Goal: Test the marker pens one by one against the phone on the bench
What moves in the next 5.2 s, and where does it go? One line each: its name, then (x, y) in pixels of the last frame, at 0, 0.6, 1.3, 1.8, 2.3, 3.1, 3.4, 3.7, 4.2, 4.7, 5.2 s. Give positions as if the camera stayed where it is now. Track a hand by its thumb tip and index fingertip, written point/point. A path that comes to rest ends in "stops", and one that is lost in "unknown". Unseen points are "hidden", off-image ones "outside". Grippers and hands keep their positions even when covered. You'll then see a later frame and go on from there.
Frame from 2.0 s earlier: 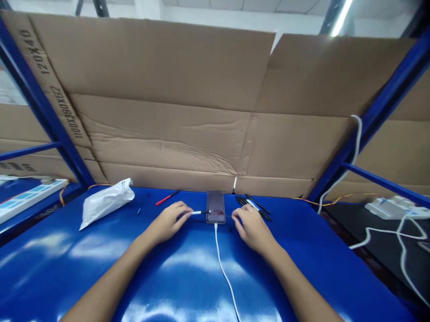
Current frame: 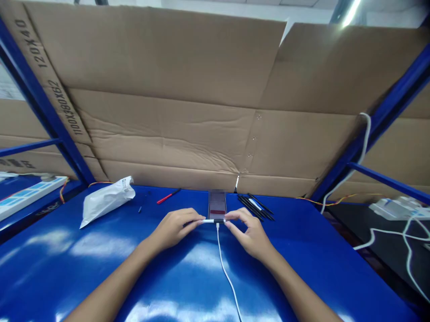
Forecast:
white marker with black cap: (212, 221) (211, 219) (212, 218) (221, 224) (227, 225) (228, 221) (219, 218) (213, 218) (195, 208) (175, 199) (175, 202)
left hand: (201, 222)/(206, 221) (199, 220)/(205, 219) (200, 220)/(206, 220) (202, 224)/(209, 225) (203, 221)/(207, 226) (204, 222)/(210, 224) (200, 206)/(198, 199) (205, 210)/(197, 197) (190, 198)/(183, 190) (165, 198)/(164, 194) (190, 207)/(191, 205)
right hand: (228, 222)/(225, 219) (234, 222)/(232, 217) (231, 218)/(228, 217) (229, 217)/(232, 236) (227, 223)/(231, 238) (228, 217)/(233, 232) (218, 229)/(218, 244) (218, 229)/(216, 248) (243, 204)/(233, 222) (253, 213)/(253, 210) (255, 204)/(256, 207)

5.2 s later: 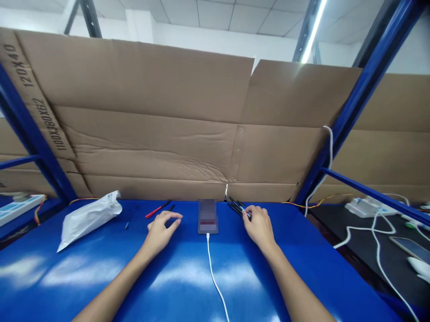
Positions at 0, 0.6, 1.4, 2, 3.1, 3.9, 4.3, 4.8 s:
black marker pen: (239, 208) (206, 229) (206, 235) (207, 240) (184, 234) (182, 250) (186, 237) (196, 239)
left hand: (180, 218)/(181, 217) (196, 231)/(201, 227) (202, 242)/(206, 234) (203, 244)/(210, 241) (188, 227)/(184, 240) (192, 245)/(188, 252) (188, 237)/(193, 237) (190, 236)/(199, 235)
right hand: (244, 211)/(244, 214) (216, 228)/(214, 229) (217, 225)/(224, 248) (211, 238)/(214, 249) (223, 222)/(223, 229) (219, 239)/(219, 244) (227, 229)/(219, 227) (220, 239)/(217, 237)

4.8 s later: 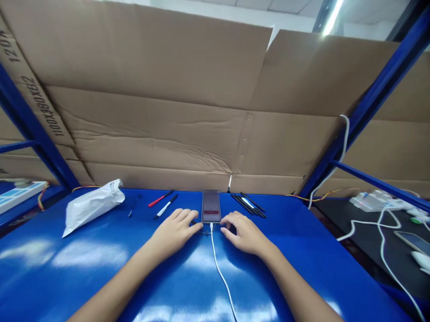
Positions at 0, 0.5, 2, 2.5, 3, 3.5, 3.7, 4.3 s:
black marker pen: (200, 229) (210, 232) (208, 224) (214, 216) (222, 213) (210, 224) stops
left hand: (194, 226)/(202, 225) (208, 232)/(206, 230) (197, 220)/(196, 229) (190, 214)/(181, 230) (198, 218)/(200, 216) (196, 219)/(205, 214) (197, 223)/(209, 217) (202, 231)/(213, 219)
right hand: (223, 230)/(220, 227) (211, 237)/(211, 237) (219, 228)/(217, 231) (216, 226)/(217, 228) (219, 221)/(217, 221) (214, 232)/(210, 229) stops

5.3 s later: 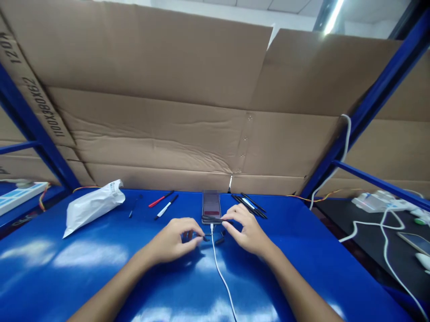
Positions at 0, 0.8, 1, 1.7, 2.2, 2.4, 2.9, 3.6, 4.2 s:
black marker pen: (214, 218) (218, 254) stops
left hand: (201, 239)/(204, 240) (200, 241)/(202, 243) (204, 241)/(207, 241) (206, 240)/(207, 240) (202, 234)/(202, 237) (201, 233)/(200, 236) (201, 235)/(203, 236) (204, 240)/(207, 241) (207, 232)/(210, 235)
right hand: (225, 223)/(221, 222) (230, 254)/(232, 251) (229, 250)/(229, 247) (221, 236)/(218, 232) (221, 233)/(221, 235) (224, 232)/(223, 233) (226, 231)/(221, 228) (221, 231)/(220, 232) (220, 234)/(216, 236)

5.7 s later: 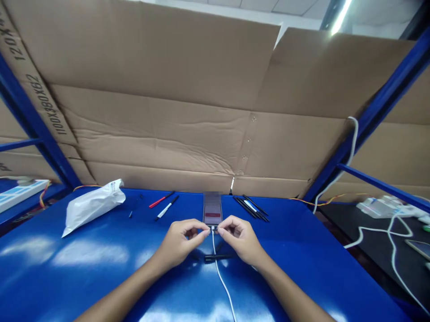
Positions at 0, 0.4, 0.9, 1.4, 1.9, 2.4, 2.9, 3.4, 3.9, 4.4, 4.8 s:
thin pen refill: (215, 230) (214, 232) (213, 233) (211, 235) (207, 234) (203, 235) (209, 231) (209, 232) (208, 233) (203, 235) (202, 234)
small black pen tip piece: (210, 230) (211, 233) (211, 234) (206, 245) stops
left hand: (208, 231)/(210, 234) (210, 234)/(211, 238) (211, 236)/(215, 236) (203, 243)/(203, 247) (200, 235)/(201, 236) (196, 232)/(194, 235) (202, 229)/(199, 233) (203, 230)/(200, 234) (203, 231)/(201, 235) (197, 234)/(198, 234) (195, 259)/(198, 257)
right hand: (218, 228)/(219, 231) (217, 231)/(218, 234) (216, 232)/(214, 235) (222, 232)/(217, 232) (221, 232)/(215, 232) (221, 234)/(219, 234) (221, 228)/(221, 232) (220, 230)/(219, 234) (218, 232)/(215, 230) (226, 222)/(223, 225) (223, 234)/(223, 235)

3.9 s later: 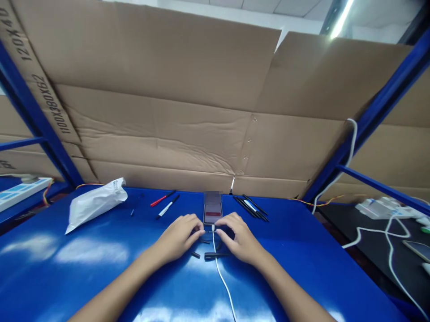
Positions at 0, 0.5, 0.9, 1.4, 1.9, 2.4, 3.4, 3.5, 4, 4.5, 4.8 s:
black marker pen: (218, 256) (218, 256) (218, 256) (217, 255) (214, 253) (205, 259) stops
left hand: (203, 230)/(201, 234) (198, 233)/(199, 233) (196, 256)/(199, 255) (199, 252)/(200, 258) (202, 250)/(204, 254) (197, 262)/(201, 258) (196, 232)/(198, 229) (196, 233)/(198, 229) (192, 231)/(189, 232) (196, 232)/(194, 234) (205, 265)/(205, 257)
right hand: (218, 230)/(215, 229) (226, 221)/(224, 224) (223, 233)/(223, 234) (225, 258)/(226, 254) (225, 258)/(224, 257) (212, 263)/(213, 259) (223, 248)/(221, 245) (222, 249)/(221, 246) (226, 242)/(223, 238) (230, 236)/(229, 235) (228, 246)/(227, 245)

